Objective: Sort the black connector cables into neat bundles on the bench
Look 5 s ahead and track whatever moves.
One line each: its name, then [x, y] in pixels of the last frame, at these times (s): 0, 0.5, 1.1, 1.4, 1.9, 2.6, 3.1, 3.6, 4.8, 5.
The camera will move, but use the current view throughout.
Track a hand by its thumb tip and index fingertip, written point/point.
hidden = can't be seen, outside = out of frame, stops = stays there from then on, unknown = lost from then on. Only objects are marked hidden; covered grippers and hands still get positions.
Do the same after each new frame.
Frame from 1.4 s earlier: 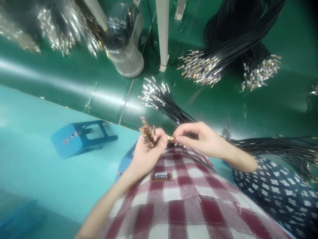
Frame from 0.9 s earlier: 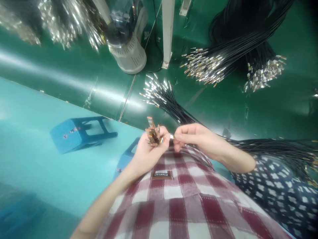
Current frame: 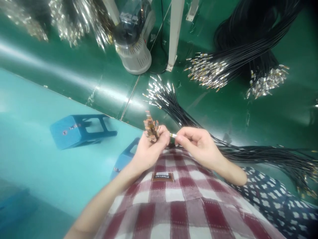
bunch of black connector cables: [152, 130] [142, 121] [130, 127] [123, 128] [138, 114] [135, 119] [130, 121] [134, 121] [138, 128] [147, 122]
single black connector cable: [173, 136] [168, 119] hidden hidden hidden hidden hidden hidden hidden hidden
single black connector cable: hidden hidden hidden [165, 113] [167, 123] [165, 123] [161, 124] hidden hidden hidden
single black connector cable: hidden hidden hidden hidden hidden hidden hidden [171, 118] [153, 121] [154, 118]
left hand: [169, 132]/[165, 145] [162, 121]/[167, 121] [136, 116]/[140, 125] [137, 117]/[144, 121] [163, 114]/[161, 115] [161, 118]/[153, 123] [155, 118]/[149, 122] [147, 116]/[154, 126] [160, 131]/[154, 121] [170, 129]/[164, 128]
right hand: [173, 137]/[176, 147] [174, 127]/[177, 141] [174, 130]/[175, 135] [167, 113]/[167, 115] [173, 131]/[177, 132] [168, 131]/[171, 128] [176, 135]/[174, 133] [174, 124]/[175, 125] [153, 123]/[157, 123] [154, 121]/[158, 121]

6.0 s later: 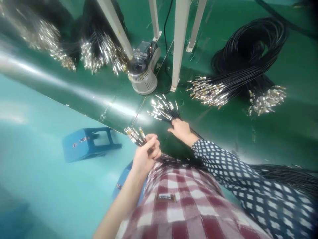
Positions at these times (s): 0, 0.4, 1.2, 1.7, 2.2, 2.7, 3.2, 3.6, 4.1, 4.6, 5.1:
bunch of black connector cables: [139, 139] [141, 137] [146, 138] [144, 135] [143, 133] [139, 136] [143, 132] [148, 129] [143, 132] [145, 129] [152, 129]
single black connector cable: hidden [175, 134] [170, 142] [168, 139] hidden hidden hidden hidden hidden hidden hidden
single black connector cable: hidden hidden hidden hidden hidden hidden [175, 135] [172, 145] hidden hidden hidden
single black connector cable: hidden hidden hidden hidden hidden hidden hidden hidden [181, 125] [183, 140] [183, 152]
left hand: [157, 137]/[155, 139] [160, 136]/[160, 133] [169, 138]/[169, 138] [166, 135]/[167, 135] [162, 132]/[164, 133] [150, 129]/[151, 142] [162, 131]/[161, 126] [165, 130]/[166, 133] [156, 128]/[155, 141] [160, 127]/[161, 123] [172, 133]/[172, 137]
right hand: [170, 129]/[172, 127] [176, 143]/[180, 145] [171, 150]/[174, 148] [174, 149]/[173, 147] [172, 151]/[173, 156] [178, 127]/[178, 128] [182, 146]/[184, 148] [178, 151]/[179, 153] [184, 128]/[186, 128] [200, 155]/[202, 157] [200, 168]/[202, 170]

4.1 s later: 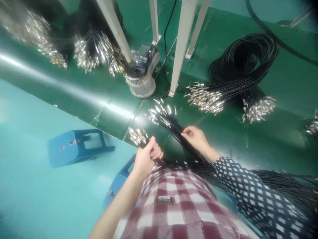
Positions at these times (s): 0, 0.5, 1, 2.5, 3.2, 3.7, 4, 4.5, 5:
bunch of black connector cables: [142, 140] [144, 137] [152, 138] [142, 140] [143, 138] [150, 139] [150, 142] [157, 145] [154, 142]
single black connector cable: [179, 131] [182, 148] [183, 162] hidden hidden hidden hidden hidden hidden
single black connector cable: hidden hidden hidden hidden [187, 133] [178, 159] [177, 154] [184, 154] [181, 159]
left hand: [155, 136]/[154, 150] [159, 135]/[160, 130] [173, 142]/[173, 146] [158, 134]/[161, 146] [160, 134]/[163, 140] [169, 137]/[173, 139] [172, 141]/[174, 141] [181, 149]/[182, 146] [180, 144]/[182, 143]
right hand: [182, 134]/[184, 135] [199, 164]/[200, 166] [199, 178]/[201, 180] [190, 148]/[190, 151] [198, 149]/[195, 149] [191, 179]/[189, 176] [179, 160]/[176, 168] [187, 161]/[188, 168] [186, 169]/[188, 176]

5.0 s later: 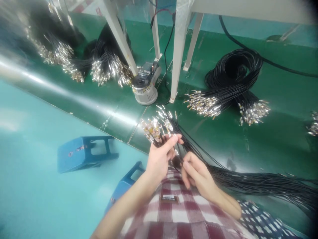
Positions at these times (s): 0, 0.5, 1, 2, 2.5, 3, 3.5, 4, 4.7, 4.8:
bunch of black connector cables: [156, 136] [157, 136] [156, 137] [152, 132] [139, 135] [134, 135] [145, 128] [142, 135] [142, 138] [142, 138]
single black connector cable: hidden hidden hidden hidden hidden [177, 136] [177, 147] [171, 149] [163, 143] [163, 144]
left hand: [177, 137]/[180, 137] [177, 139]/[182, 137] [172, 134]/[179, 135] [166, 133]/[172, 136] [151, 130]/[152, 144] [149, 129]/[148, 145] [160, 125]/[163, 125] [161, 135]/[165, 133] [162, 138]/[168, 135] [161, 137]/[167, 135]
right hand: [183, 160]/[186, 168] [185, 157]/[187, 166] [186, 165]/[189, 172] [172, 155]/[175, 165] [172, 146]/[173, 155] [179, 139]/[181, 141] [195, 168]/[197, 171] [198, 176]/[200, 178] [171, 156]/[174, 160] [173, 164]/[179, 168]

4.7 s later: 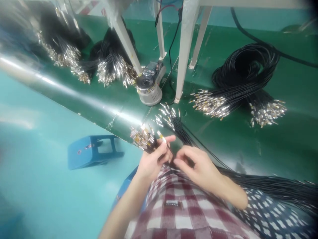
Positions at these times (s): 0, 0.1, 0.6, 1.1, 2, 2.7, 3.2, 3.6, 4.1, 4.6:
bunch of black connector cables: [147, 142] [147, 142] [148, 141] [150, 140] [150, 143] [148, 142] [153, 143] [153, 149] [162, 164] [164, 163]
single black connector cable: [168, 147] [168, 148] [175, 144] [177, 147] [176, 147] [175, 150] [179, 152] [181, 160] [191, 173] [188, 171]
left hand: [168, 142]/[173, 139] [167, 142]/[172, 138] [168, 141]/[172, 135] [174, 141]/[175, 142] [175, 143]/[174, 145] [172, 141]/[171, 146] [179, 150]/[174, 148] [178, 153]/[174, 159] [189, 168]/[181, 172] [187, 164]/[183, 175]
right hand: [176, 161]/[180, 165] [179, 170]/[184, 173] [175, 152]/[178, 157] [178, 150]/[178, 159] [179, 150]/[178, 157] [178, 155]/[179, 163] [180, 153]/[183, 163] [185, 162]/[186, 172] [194, 176]/[194, 181] [189, 173]/[191, 189]

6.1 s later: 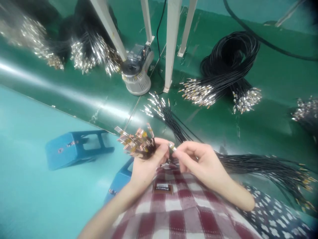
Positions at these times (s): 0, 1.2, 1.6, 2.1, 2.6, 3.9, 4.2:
bunch of black connector cables: [142, 145] [126, 133] [132, 126] [137, 128] [127, 132] [135, 125] [133, 125]
single black connector cable: hidden [167, 122] [167, 134] [168, 145] [161, 146] hidden hidden
left hand: [166, 146]/[167, 146] [143, 129]/[146, 132] [148, 121]/[149, 120] [154, 126]/[159, 129] [139, 127]/[146, 131] [155, 124]/[155, 123] [155, 125]/[155, 120]
right hand: [171, 153]/[174, 162] [171, 127]/[172, 127] [185, 149]/[185, 151] [183, 158]/[184, 158] [171, 150]/[175, 154] [184, 140]/[187, 144] [186, 147]/[189, 152]

